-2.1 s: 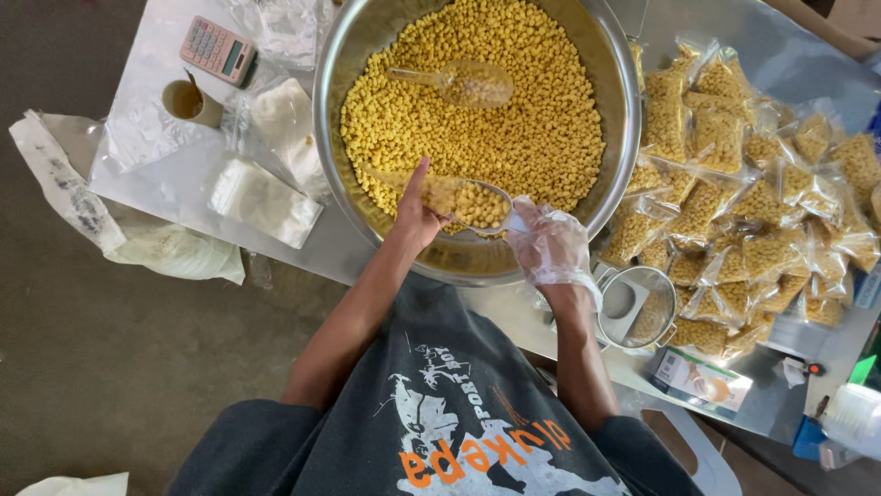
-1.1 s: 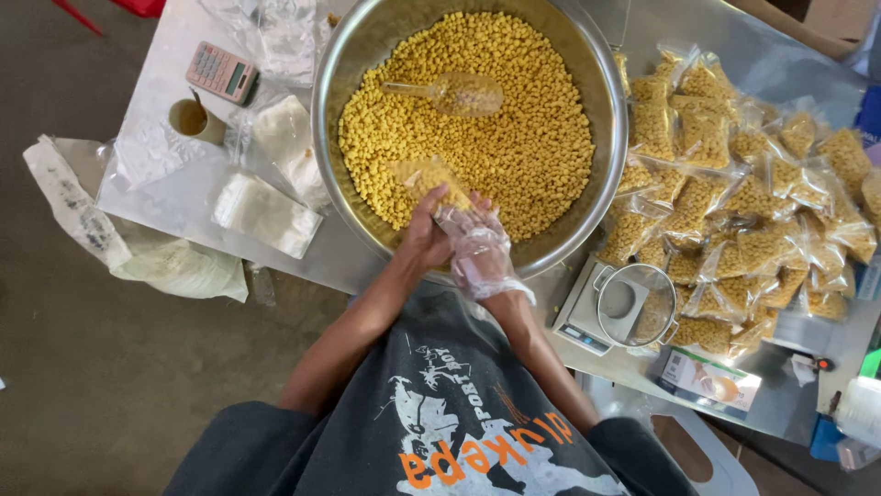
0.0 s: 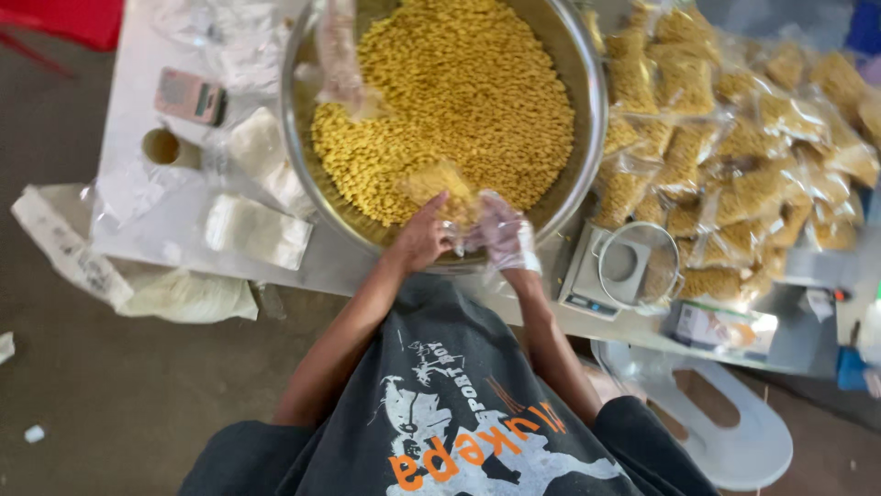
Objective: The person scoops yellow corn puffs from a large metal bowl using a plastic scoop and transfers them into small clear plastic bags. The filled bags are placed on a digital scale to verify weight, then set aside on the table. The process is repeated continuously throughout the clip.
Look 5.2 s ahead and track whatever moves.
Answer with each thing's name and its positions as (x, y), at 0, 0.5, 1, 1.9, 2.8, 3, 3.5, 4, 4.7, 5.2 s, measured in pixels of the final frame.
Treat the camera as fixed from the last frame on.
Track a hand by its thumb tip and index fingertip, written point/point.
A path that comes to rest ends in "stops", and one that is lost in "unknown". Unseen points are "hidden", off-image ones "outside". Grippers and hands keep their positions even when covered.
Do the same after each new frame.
grey plastic scoop: (455, 213) (455, 213) (455, 213) (458, 205) (555, 289) (596, 328) (616, 328) (482, 238) (432, 196) (519, 243)
small clear plastic bag: (442, 192) (638, 257) (633, 264) stops
left hand: (439, 207)/(450, 195) (438, 222)/(444, 229) (404, 232)/(408, 235) (359, 248)/(358, 251) (430, 241)/(430, 244) (434, 240)/(433, 244) (430, 244)/(429, 248) (411, 239)/(411, 241) (357, 250)/(358, 253) (380, 235)/(380, 237)
right hand: (481, 216)/(480, 200) (636, 264)/(654, 259) (490, 237)/(494, 240) (477, 223)/(476, 213) (566, 318)/(562, 312) (603, 358)/(597, 352) (624, 359)/(615, 364) (507, 265)/(507, 253) (455, 211)/(454, 209) (538, 275)/(534, 270)

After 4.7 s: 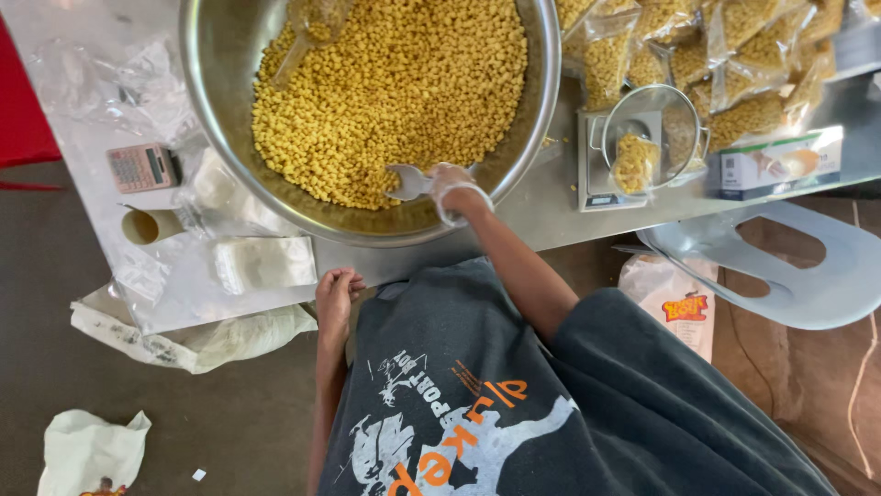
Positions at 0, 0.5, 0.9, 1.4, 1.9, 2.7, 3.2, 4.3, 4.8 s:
grey plastic scoop: (409, 182) (509, 200) (637, 248) (639, 251) (555, 228) (563, 214) (634, 233) (425, 185) (425, 185)
small clear plastic bag: (635, 163) (635, 163) (635, 163) (635, 163) (635, 163) (635, 163) (635, 163) (635, 163) (642, 184)
left hand: (348, 272)/(351, 273) (363, 249)/(365, 250) (409, 244)/(410, 247) (407, 250)/(408, 252) (400, 250)/(401, 252) (394, 249)/(395, 251) (401, 246)/(401, 249) (394, 249)/(396, 248) (401, 244)/(402, 245)
right hand: (434, 190)/(434, 188) (538, 231)/(533, 226) (648, 275)/(642, 279) (647, 285)/(641, 281) (574, 262)/(568, 260) (578, 252)/(574, 247) (655, 268)/(644, 274) (562, 213)/(564, 204) (654, 203)/(660, 205)

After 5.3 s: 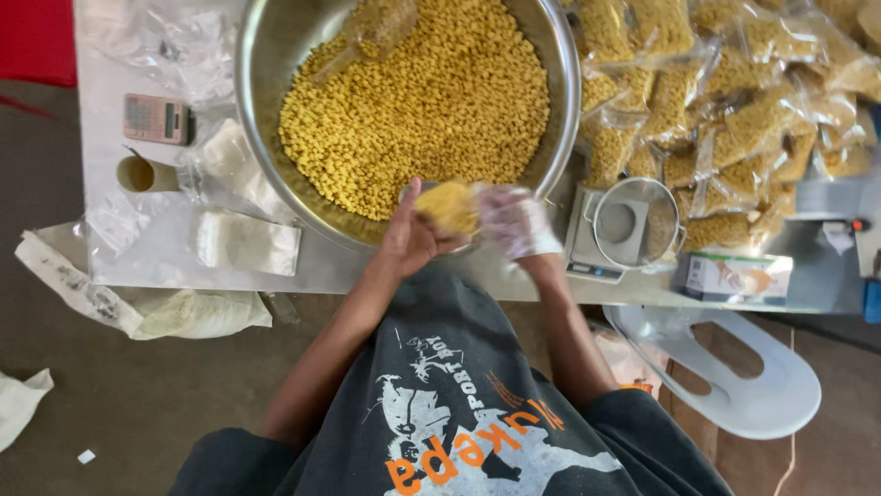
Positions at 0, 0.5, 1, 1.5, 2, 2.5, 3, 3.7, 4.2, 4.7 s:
small clear plastic bag: (449, 208) (343, 197) (357, 185) (398, 185) (408, 192) (418, 221) (409, 263) (433, 264) (431, 269) (435, 274)
left hand: (415, 189)/(439, 204) (324, 191)/(345, 180) (336, 170)/(350, 163) (375, 170)/(388, 165) (390, 178)/(412, 177) (408, 193)/(432, 198) (435, 268)/(408, 198) (437, 268)/(437, 262) (442, 295)/(442, 274) (432, 285)/(427, 274)
right hand: (495, 203)/(487, 193) (493, 159)/(508, 125) (461, 145)/(454, 151) (441, 172)/(430, 163) (434, 201)/(436, 176) (440, 238)/(428, 213) (438, 255)/(441, 227) (452, 268)/(460, 250) (458, 266)/(464, 253) (458, 273)/(465, 266)

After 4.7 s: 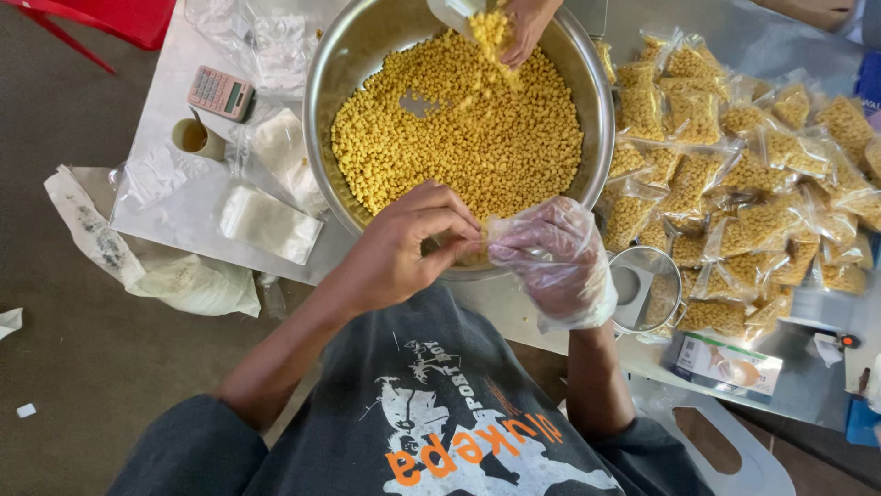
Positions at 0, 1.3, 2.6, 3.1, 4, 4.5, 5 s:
small clear plastic bag: (474, 248) (493, 253) hidden hidden hidden hidden hidden
small clear plastic bag: hidden hidden hidden hidden (274, 220) (376, 208) (430, 201)
left hand: (476, 250)/(474, 239) (491, 256)/(502, 247) (383, 221)/(379, 215) (322, 248)/(309, 249) (291, 234)/(296, 239) (326, 171)/(303, 157) (424, 253)/(423, 249)
right hand: (495, 250)/(506, 241) (505, 258)/(516, 245) (716, 201)/(720, 203) (572, 219)/(571, 217) (472, 230)/(472, 225) (421, 235)/(411, 225) (456, 208)/(460, 215)

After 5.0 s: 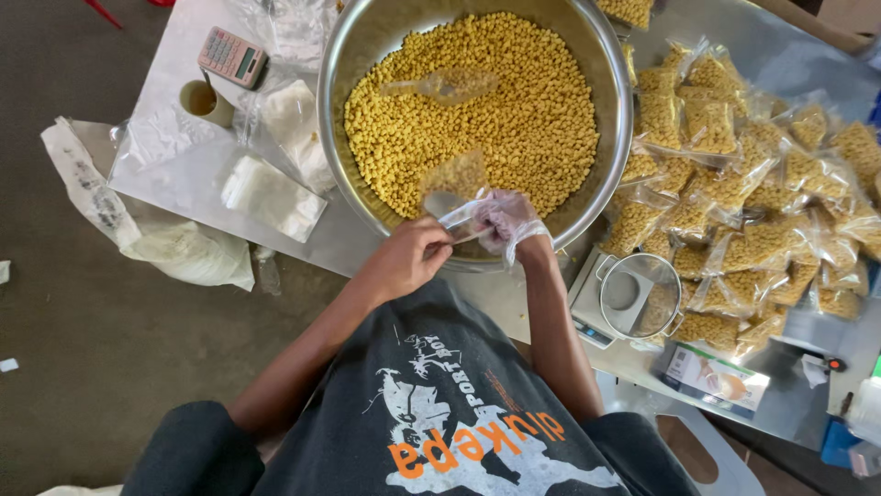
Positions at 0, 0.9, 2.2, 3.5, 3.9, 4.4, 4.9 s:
grey plastic scoop: (443, 205) hidden hidden (492, 180) (498, 157) (505, 154) (537, 183)
small clear plastic bag: (456, 198) (426, 205) (424, 169) (421, 179) (455, 211) (474, 207) (438, 173)
left hand: (449, 251)/(447, 246) (454, 232)/(447, 228) (463, 202)/(459, 172) (421, 159)/(427, 161) (471, 260)/(460, 252) (495, 240)/(487, 173) (452, 200)/(424, 136)
right hand: (478, 207)/(481, 215) (461, 221)/(451, 228) (440, 264)/(439, 230) (478, 226)/(473, 224) (493, 192)/(493, 191) (483, 201)/(495, 196) (543, 191)/(557, 202)

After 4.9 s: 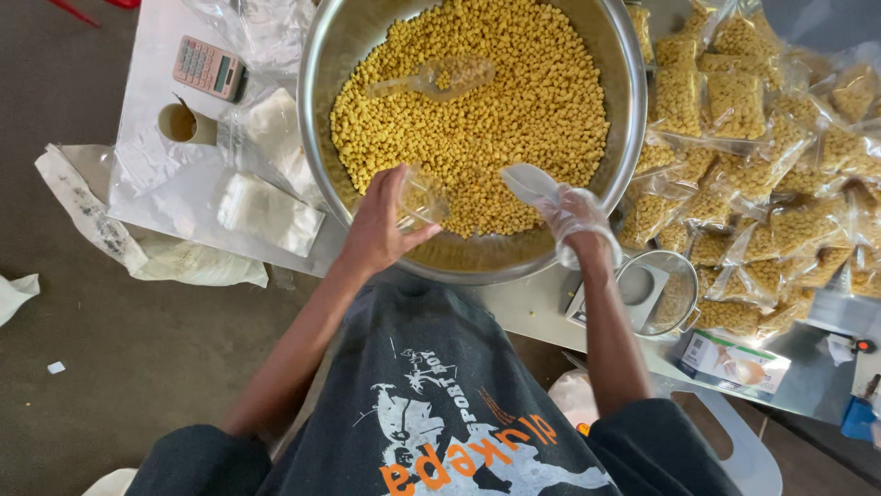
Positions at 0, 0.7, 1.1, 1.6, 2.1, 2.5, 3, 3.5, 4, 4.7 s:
grey plastic scoop: (534, 189) (436, 184) (498, 189) (510, 193) (507, 182) (502, 168) (540, 163) (426, 187) (507, 174) (495, 182)
small clear plastic bag: (420, 203) (384, 190) (426, 193) (421, 196) (439, 183) (446, 172) (411, 143) (380, 172) (432, 179) (441, 177)
left hand: (437, 229)/(401, 164) (405, 226)/(354, 158) (436, 231)/(417, 153) (469, 234)/(464, 158) (484, 219)/(469, 142) (477, 206)/(455, 134) (434, 179)/(401, 116) (403, 195)/(351, 133) (451, 210)/(435, 140) (477, 212)/(467, 142)
right hand: (540, 201)/(557, 209) (445, 194)/(451, 172) (527, 212)/(524, 177) (541, 203)/(537, 174) (545, 187)/(544, 177) (533, 176)/(529, 161) (577, 158)/(586, 155) (425, 194)/(420, 179) (547, 197)/(544, 163) (541, 196)/(528, 178)

